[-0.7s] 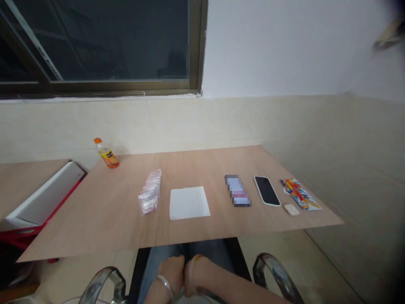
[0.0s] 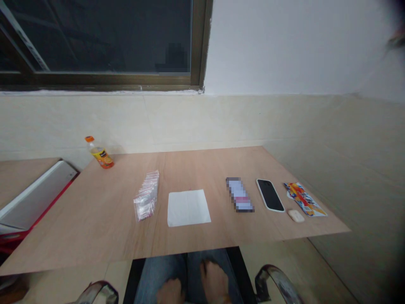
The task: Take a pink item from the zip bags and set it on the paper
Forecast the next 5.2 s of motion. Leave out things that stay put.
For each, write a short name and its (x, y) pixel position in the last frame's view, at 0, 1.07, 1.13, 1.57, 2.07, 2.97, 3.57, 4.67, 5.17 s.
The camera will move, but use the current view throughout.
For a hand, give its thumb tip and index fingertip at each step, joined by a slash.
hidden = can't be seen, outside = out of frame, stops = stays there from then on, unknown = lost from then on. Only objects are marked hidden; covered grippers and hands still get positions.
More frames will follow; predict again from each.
small clear zip bag: (144, 209) (144, 209) (144, 209) (143, 209) (145, 208) (157, 213) (176, 221) (173, 218) (180, 217)
left hand: (180, 292)/(179, 291) (181, 251)/(179, 272) (171, 241)/(169, 257) (139, 203)/(134, 204) (141, 199)/(138, 202) (157, 211)/(152, 207) (177, 220)/(175, 216) (169, 219)/(167, 215) (178, 220)/(176, 214)
right hand: (206, 262)/(203, 269) (194, 272)/(190, 281) (193, 273)/(191, 281) (182, 267)/(189, 279) (190, 191)/(191, 192) (185, 204)/(185, 203) (203, 203)/(201, 208) (258, 187)/(272, 189) (219, 192)/(222, 199)

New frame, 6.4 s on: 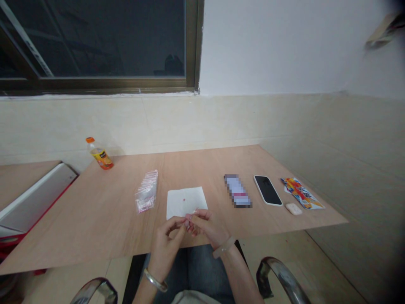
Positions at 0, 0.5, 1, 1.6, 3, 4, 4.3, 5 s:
small clear zip bag: (189, 224) (187, 222) (185, 220) (187, 214) (195, 208) (194, 195) (199, 189) (213, 191)
left hand: (188, 224)/(191, 222) (191, 222)/(189, 227) (187, 213)/(185, 222) (182, 208)/(183, 209) (189, 219)/(198, 218) (193, 194)/(201, 188) (190, 200)/(191, 206) (180, 197)/(184, 198)
right hand: (187, 215)/(187, 223) (186, 215)/(189, 224) (186, 209)/(187, 218) (191, 211)/(192, 218) (198, 195)/(197, 197) (184, 200)/(201, 183) (189, 193)/(208, 179) (207, 186)/(216, 177)

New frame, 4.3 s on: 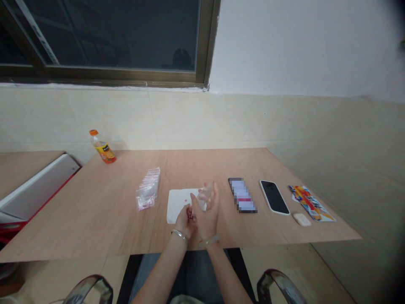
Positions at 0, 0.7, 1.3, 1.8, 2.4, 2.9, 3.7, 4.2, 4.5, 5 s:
small clear zip bag: (205, 195) (217, 195) stops
small clear zip bag: (146, 201) (146, 201) (146, 201) (146, 201) (145, 195) (144, 190) (187, 225) (189, 234) (186, 232) (187, 228)
bunch of small pink items: (190, 215) hidden hidden (181, 205) stops
left hand: (193, 202)/(193, 209) (182, 198)/(185, 198) (184, 197)/(185, 198) (174, 192)/(174, 196) unknown
right hand: (193, 197)/(213, 183) (210, 189)/(220, 179) (208, 190)/(214, 182) (207, 190)/(211, 183) (212, 189)/(215, 185) (208, 188)/(206, 189) (193, 215)/(189, 219) (191, 217)/(192, 226) (189, 223)/(188, 225) (185, 218)/(187, 225)

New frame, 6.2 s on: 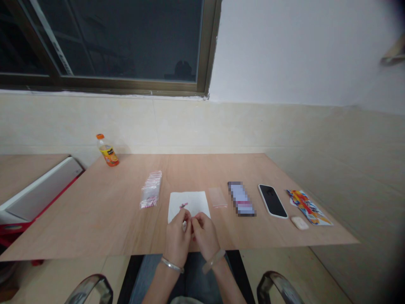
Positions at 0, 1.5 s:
small clear zip bag: (191, 222) (200, 213)
left hand: (190, 218)/(192, 221) (194, 226)/(205, 222)
right hand: (191, 218)/(192, 225) (204, 198)/(199, 200)

